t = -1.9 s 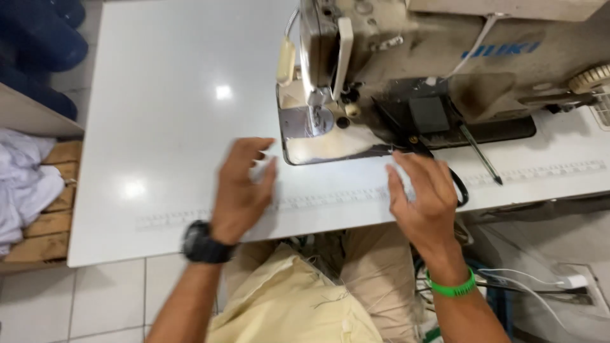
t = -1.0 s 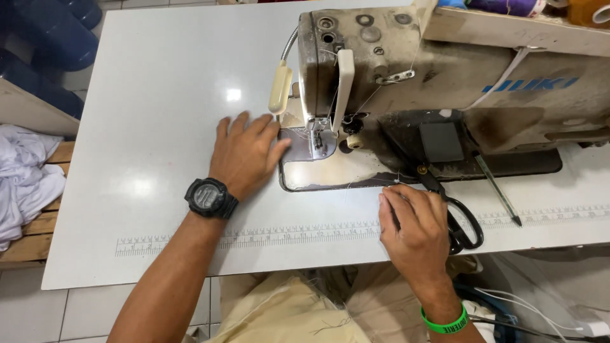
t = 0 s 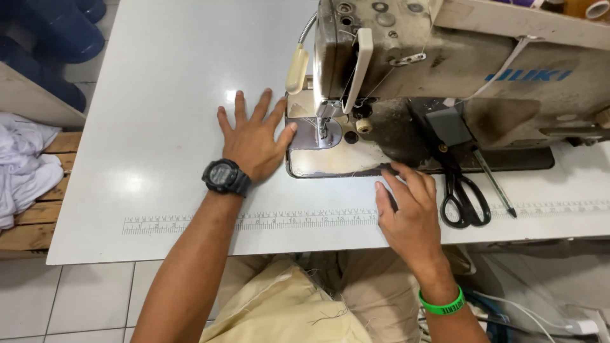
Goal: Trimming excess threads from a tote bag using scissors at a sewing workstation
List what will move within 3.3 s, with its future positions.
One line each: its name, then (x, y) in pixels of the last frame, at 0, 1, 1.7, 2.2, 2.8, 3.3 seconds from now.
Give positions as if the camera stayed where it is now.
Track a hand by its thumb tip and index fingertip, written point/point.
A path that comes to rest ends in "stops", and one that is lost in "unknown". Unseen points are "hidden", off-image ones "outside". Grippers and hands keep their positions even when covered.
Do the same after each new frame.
cream inside-out tote bag: (281, 310) (281, 310) outside (214, 317) (221, 321) (243, 329)
left hand: (298, 129)/(286, 103) outside/(201, 332) (242, 291)/(242, 285) (0, 301)/(6, 311) (48, 305)/(52, 298) (66, 276)/(66, 278)
right hand: (380, 184)/(385, 169) (369, 273)/(367, 260) outside (396, 258)/(411, 248) (321, 258)/(329, 250) (421, 317)/(409, 306)

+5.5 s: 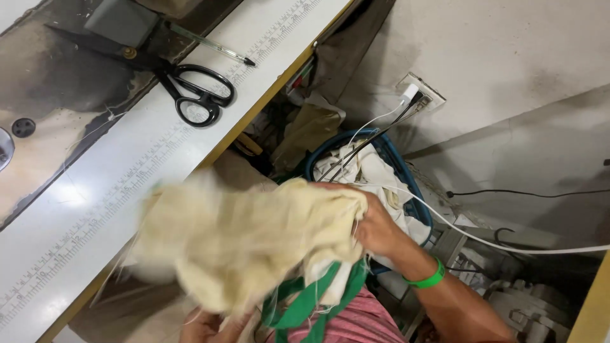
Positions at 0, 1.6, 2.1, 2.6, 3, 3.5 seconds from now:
cream inside-out tote bag: (257, 243) (327, 123) (346, 82) (343, 117) hidden hidden
right hand: (332, 232)/(312, 193) (328, 122)/(330, 120) (309, 87)/(312, 93) (320, 134)/(322, 129) (271, 216)/(270, 214) (225, 288)/(211, 272)

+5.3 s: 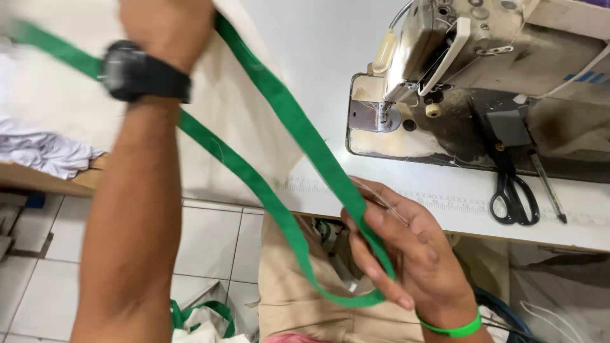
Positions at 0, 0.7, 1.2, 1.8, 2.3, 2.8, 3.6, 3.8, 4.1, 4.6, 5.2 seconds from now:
white tote bag with green handles: (186, 110) (234, 154) (248, 122) (250, 141) (260, 153) (262, 137) (260, 131) (261, 125) (266, 107) (253, 120) (256, 133)
left hand: (254, 4)/(233, 2) (228, 133)/(214, 124) (274, 89)/(223, 79) (287, 98)/(276, 84) (285, 87)/(254, 59) (338, 124)/(341, 93) (350, 105)/(350, 70) (317, 114)/(313, 95) (337, 149)/(336, 129) (265, 92)/(270, 81) (294, 118)/(299, 102)
right hand: (367, 211)/(341, 185) (318, 318)/(296, 301) (320, 209)/(324, 179) (386, 204)/(379, 186) (314, 182)/(333, 134) (310, 180)/(329, 133) (380, 201)/(387, 178) (430, 180)/(450, 171) (402, 168)/(416, 156) (320, 193)/(327, 179) (332, 199)/(334, 188)

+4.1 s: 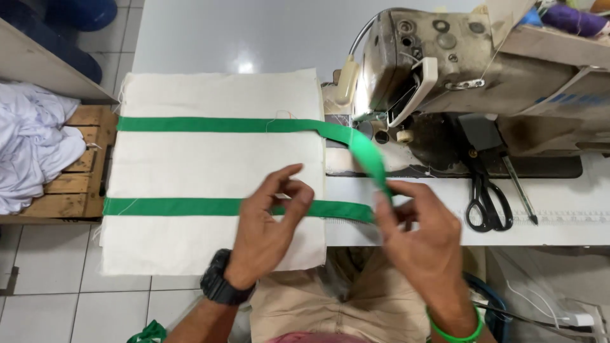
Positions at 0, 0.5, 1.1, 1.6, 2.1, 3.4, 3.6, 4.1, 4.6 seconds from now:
white tote bag with green handles: (214, 171) (206, 181) (214, 186) (222, 197) (217, 208) (202, 179) (204, 179) (212, 179) (222, 181)
black tailor's scissors: (478, 170) (478, 170) (478, 170) (478, 170) (478, 170) (399, 295) (397, 305) (381, 320) (374, 311)
left hand: (304, 194)/(301, 166) (216, 138)/(222, 122) (256, 150)/(259, 133) (300, 181)/(289, 144) (303, 196)/(297, 167) (321, 236)/(309, 205) (307, 246)/(312, 221) (315, 251)/(324, 237) (319, 254)/(332, 249)
right hand: (374, 204)/(388, 188) (292, 233)/(298, 219) (306, 233)/(308, 222) (323, 166)/(323, 153) (427, 174)/(439, 168) outside/(417, 322) outside/(419, 336) outside outside/(391, 338)

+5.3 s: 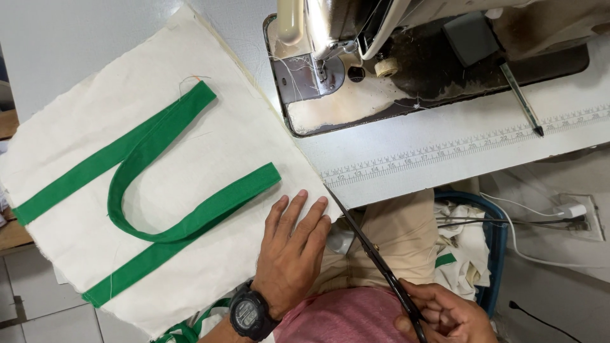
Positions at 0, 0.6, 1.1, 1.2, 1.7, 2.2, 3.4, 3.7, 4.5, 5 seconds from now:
white tote bag with green handles: (170, 176) (175, 181) (177, 185) (180, 187) (182, 190) (186, 194) (181, 184) (188, 203) (196, 209) (200, 215)
black tailor's scissors: (374, 255) (369, 250) (371, 252) (369, 249) (365, 244) (361, 239) (355, 224) (363, 238) (372, 244) (370, 240)
left hand: (319, 227)/(328, 221) (326, 236)/(335, 228) (332, 240)/(336, 232) (333, 245)/(339, 237) (334, 250)/(341, 241) (338, 259)/(344, 250) (304, 194)/(293, 143) (301, 207)/(280, 155) (312, 212)/(284, 166) (304, 205)/(277, 174)
right hand: (400, 326)/(401, 284) (383, 310)/(386, 274) (423, 299)/(390, 276) (407, 289)/(385, 270) (386, 292)/(381, 261) (388, 269)/(378, 253) (374, 270)/(370, 244) (412, 272)/(387, 261) (390, 302)/(393, 262) (394, 304)/(395, 262)

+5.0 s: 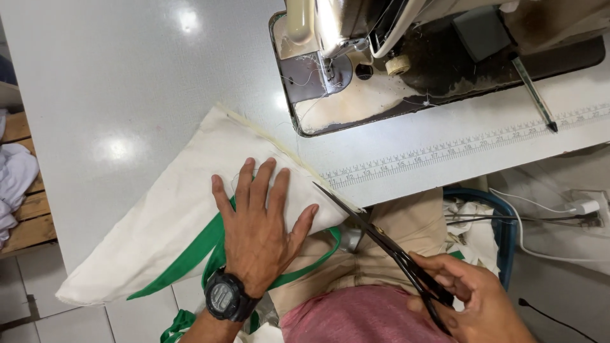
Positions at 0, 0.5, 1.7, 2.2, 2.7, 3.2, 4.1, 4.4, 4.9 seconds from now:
white tote bag with green handles: (212, 217) (211, 218) (223, 230) (222, 228) (245, 226) (246, 227) (248, 224) (245, 220) (135, 146)
black tailor's scissors: (381, 240) (373, 231) (356, 226) (355, 222) (348, 218) (342, 211) (331, 197) (345, 196) (450, 185)
left hand: (315, 206)/(287, 175) (315, 208)/(282, 178) (299, 197)/(258, 151) (300, 199)/(257, 153) (312, 209)/(266, 166) (312, 210)/(264, 165) (315, 209)/(267, 165) (301, 206)/(258, 160) (198, 78)/(184, 26)
right hand: (406, 304)/(406, 262) (394, 291)/(391, 253) (373, 288)/(375, 242) (374, 278)/(371, 241) (362, 276)/(366, 240) (356, 269)/(356, 230) (343, 244)/(340, 218) (373, 260)/(366, 222) (464, 256)/(472, 211)

